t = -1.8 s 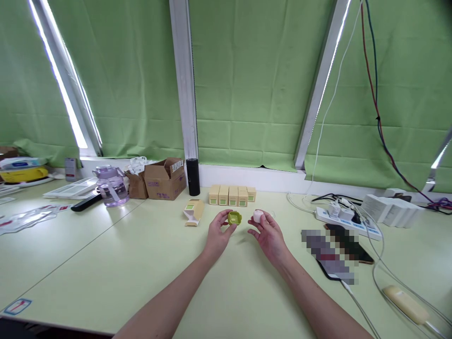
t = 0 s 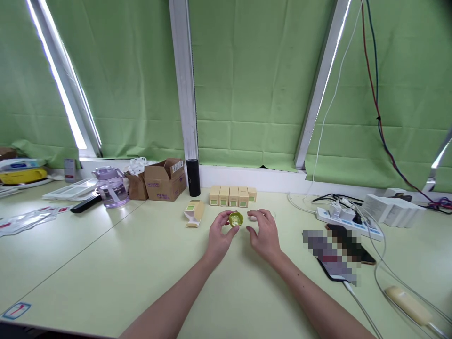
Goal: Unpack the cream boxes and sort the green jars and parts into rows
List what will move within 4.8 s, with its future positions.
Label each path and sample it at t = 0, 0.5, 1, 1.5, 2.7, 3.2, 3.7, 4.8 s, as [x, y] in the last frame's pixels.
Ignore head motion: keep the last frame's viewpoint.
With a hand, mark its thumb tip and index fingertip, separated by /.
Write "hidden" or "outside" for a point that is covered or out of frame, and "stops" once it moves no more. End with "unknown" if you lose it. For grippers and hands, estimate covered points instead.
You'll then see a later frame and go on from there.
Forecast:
green plastic jar shell: [236, 219] [244, 226] [248, 226] [247, 227] [247, 228] [247, 230] stops
left hand: [239, 226]/[233, 215] [250, 232]/[239, 226] [244, 226]/[239, 224] [239, 227]/[238, 223] [240, 230]/[241, 226] [240, 230]/[241, 232] [241, 229]/[241, 229] [242, 235]/[244, 223]
right hand: [252, 227]/[248, 215] [248, 234]/[248, 219] [248, 234]/[250, 220] [246, 235]/[249, 222] [248, 237]/[247, 221] [248, 238]/[244, 222] [245, 235]/[243, 218] [253, 232]/[244, 226]

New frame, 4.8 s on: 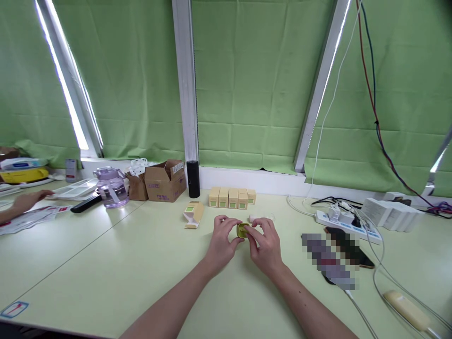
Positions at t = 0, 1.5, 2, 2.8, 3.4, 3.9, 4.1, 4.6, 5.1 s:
green plastic jar shell: [242, 231] [243, 231] [241, 231] [222, 214] [222, 213] [220, 211] [219, 204] [219, 216] [219, 216]
tiny yellow clip part: hidden [242, 233] [242, 229] [238, 223] [236, 219] stops
left hand: [241, 237]/[243, 225] [240, 237]/[244, 225] [237, 237]/[241, 225] [222, 221]/[215, 209] [219, 211]/[223, 220] [220, 212]/[220, 218] [220, 208]/[219, 211] [219, 219]/[219, 226] [215, 219]/[218, 217]
right hand: [252, 234]/[242, 228] [251, 233]/[247, 238] [250, 233]/[245, 238] [242, 220]/[237, 221] [244, 238]/[240, 239] [246, 244]/[242, 244] stops

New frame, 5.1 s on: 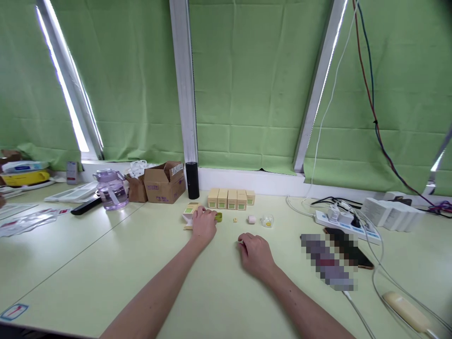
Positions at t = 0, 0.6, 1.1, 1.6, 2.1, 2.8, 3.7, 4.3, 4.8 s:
small cream box with green label: [251, 198] [251, 198] [251, 198] [251, 198] [251, 198] [251, 201] [240, 234] stops
left hand: [215, 220]/[217, 218] [230, 242]/[236, 240] [230, 242]/[236, 239] [230, 242]/[236, 240] [230, 243]/[236, 241] [230, 243]/[236, 241] [226, 232]/[232, 229] [228, 235]/[234, 230] [228, 236]/[232, 237]
right hand: [244, 244]/[240, 245] [243, 247]/[240, 248] [250, 239]/[245, 237] [269, 223]/[265, 211] [259, 205]/[255, 195] [257, 203]/[254, 196] [247, 245]/[247, 222] [251, 240]/[250, 226] [253, 236]/[251, 226]

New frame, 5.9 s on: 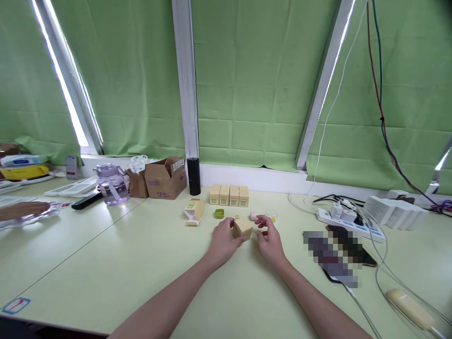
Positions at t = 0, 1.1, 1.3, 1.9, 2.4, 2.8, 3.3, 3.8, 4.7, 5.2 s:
left hand: [244, 238]/[236, 225] [238, 232]/[246, 229] [239, 233]/[246, 229] [241, 237]/[244, 228] [244, 241]/[240, 229] [241, 239]/[242, 230] [244, 241]/[243, 231] [245, 241]/[244, 219] [242, 242]/[242, 218] [244, 241]/[247, 221]
right hand: [259, 232]/[257, 218] [252, 239]/[253, 223] [251, 239]/[252, 222] [255, 238]/[255, 222] [261, 231]/[260, 217] [252, 243]/[238, 237] [266, 231]/[254, 222] [262, 230]/[254, 222] [258, 236]/[249, 227] [255, 234]/[252, 234]

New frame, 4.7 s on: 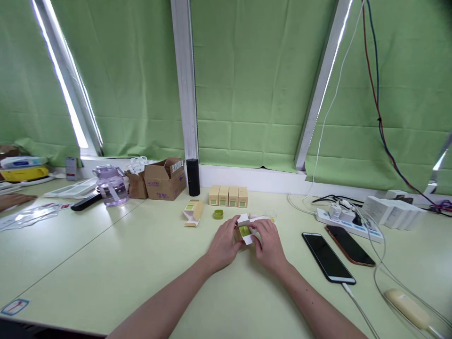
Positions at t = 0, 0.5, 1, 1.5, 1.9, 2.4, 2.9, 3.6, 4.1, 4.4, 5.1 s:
small cream box with green label: [244, 232] [244, 231] [244, 231] [242, 226] [234, 217] [235, 216] [233, 213] [238, 222] [246, 224] stops
green jar with clear cover: [244, 231] [247, 233] [250, 231] [258, 229] [258, 229] [255, 234] [254, 236] [254, 237] stops
left hand: [241, 242]/[241, 219] [243, 241]/[246, 222] [242, 240]/[247, 222] [236, 235]/[241, 216] [231, 227]/[229, 206] [235, 222]/[223, 205] [228, 215]/[226, 210] [233, 220]/[238, 214] [234, 222]/[237, 212] [243, 235]/[243, 212] [245, 233]/[244, 215]
right hand: [257, 237]/[248, 228] [254, 235]/[251, 234] [255, 231]/[255, 236] [264, 221]/[263, 226] [266, 221]/[265, 226] [259, 225]/[259, 230] [257, 228]/[256, 233] [251, 229]/[250, 225] [251, 228]/[251, 227] [254, 224]/[252, 226] [252, 225]/[251, 223]

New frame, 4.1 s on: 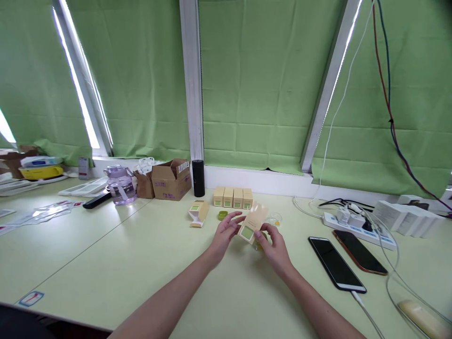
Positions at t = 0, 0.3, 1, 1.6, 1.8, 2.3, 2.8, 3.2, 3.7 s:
left hand: [240, 224]/[242, 214] [248, 237]/[248, 214] [250, 235]/[249, 216] [251, 236]/[248, 217] [251, 238]/[248, 217] [248, 241]/[248, 217] [248, 243]/[249, 217] [252, 236]/[251, 216] [252, 239]/[250, 216]

